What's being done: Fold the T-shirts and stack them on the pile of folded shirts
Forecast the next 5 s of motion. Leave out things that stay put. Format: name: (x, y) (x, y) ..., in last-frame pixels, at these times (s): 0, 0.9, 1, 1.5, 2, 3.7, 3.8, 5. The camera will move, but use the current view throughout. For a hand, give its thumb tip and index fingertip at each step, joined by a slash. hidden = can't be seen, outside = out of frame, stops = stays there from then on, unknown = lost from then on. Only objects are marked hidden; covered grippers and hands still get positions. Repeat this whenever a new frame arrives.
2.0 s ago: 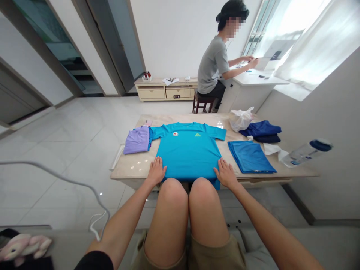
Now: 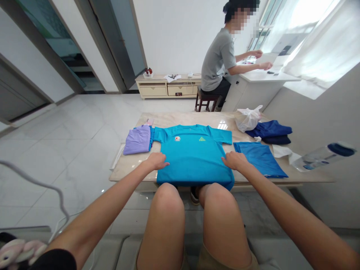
turquoise printed T-shirt: (193, 154) (194, 154) (192, 153) (191, 161) (191, 162) (193, 161) (191, 161) (186, 161)
left hand: (168, 163)/(163, 162) (170, 148)/(168, 140) (174, 155)/(171, 147) (168, 172)/(167, 170) (166, 157)/(163, 149) (161, 160)/(161, 154) stops

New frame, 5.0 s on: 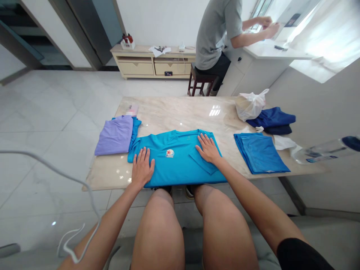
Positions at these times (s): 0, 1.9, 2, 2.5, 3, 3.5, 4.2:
turquoise printed T-shirt: (181, 157) (188, 157) (189, 157) (190, 158) (192, 157) stops
left hand: (153, 159)/(149, 149) (141, 144)/(135, 145) (141, 146)/(137, 148) (149, 135)/(145, 134) (178, 153)/(177, 146) (188, 155)/(183, 151) (184, 151)/(185, 146)
right hand: (196, 146)/(197, 136) (227, 153)/(226, 146) stops

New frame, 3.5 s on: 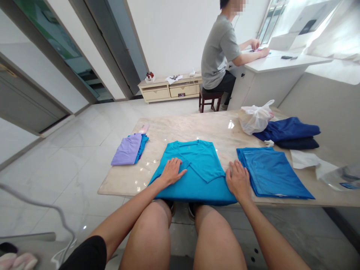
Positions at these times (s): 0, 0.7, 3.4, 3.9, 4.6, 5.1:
turquoise printed T-shirt: (192, 171) (192, 170) (188, 174) (189, 163) (185, 151) (184, 152)
right hand: (228, 170)/(230, 162) (229, 170)/(230, 162) (205, 153)/(211, 152) (205, 127)/(208, 129) (212, 153)/(208, 152) (213, 159)/(209, 160)

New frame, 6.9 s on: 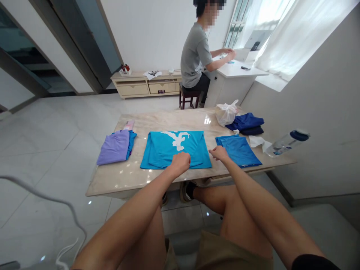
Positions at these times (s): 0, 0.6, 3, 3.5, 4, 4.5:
turquoise printed T-shirt: (175, 149) (174, 150) (172, 160) stops
left hand: (186, 164)/(188, 165) (205, 161)/(199, 158) (170, 169)/(169, 167) (162, 168)/(159, 169) (156, 172)/(153, 168) (157, 168)/(157, 163)
right hand: (208, 151)/(210, 154) (197, 152)/(199, 157) (175, 140)/(177, 141) (172, 141)/(174, 144) (186, 144)/(184, 139) (188, 149)/(189, 149)

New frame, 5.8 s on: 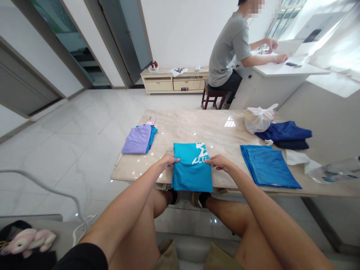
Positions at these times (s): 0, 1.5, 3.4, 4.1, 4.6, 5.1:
turquoise printed T-shirt: (192, 167) (193, 159) (188, 161) (246, 166) (284, 171) (330, 176)
left hand: (182, 159)/(178, 158) (180, 159)/(176, 155) (174, 158)/(174, 157) (188, 151)/(186, 149) (194, 157)/(191, 155) (201, 156)/(197, 154)
right hand: (202, 162)/(208, 164) (205, 160)/(210, 166) (194, 161)/(195, 160) (255, 156)/(258, 157) unknown

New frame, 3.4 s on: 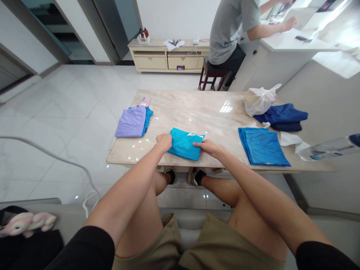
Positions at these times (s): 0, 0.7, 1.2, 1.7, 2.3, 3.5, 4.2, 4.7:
turquoise printed T-shirt: (186, 144) (245, 146) (281, 149) (321, 153) (267, 145) stops
left hand: (171, 141)/(171, 140) (187, 133)/(185, 131) (194, 139)/(190, 137) (200, 137)/(196, 136) (203, 134)/(198, 133) (185, 137)/(185, 138) (153, 136)/(151, 130) (141, 137)/(141, 135)
right hand: (192, 143)/(193, 143) (257, 135)/(260, 136) unknown

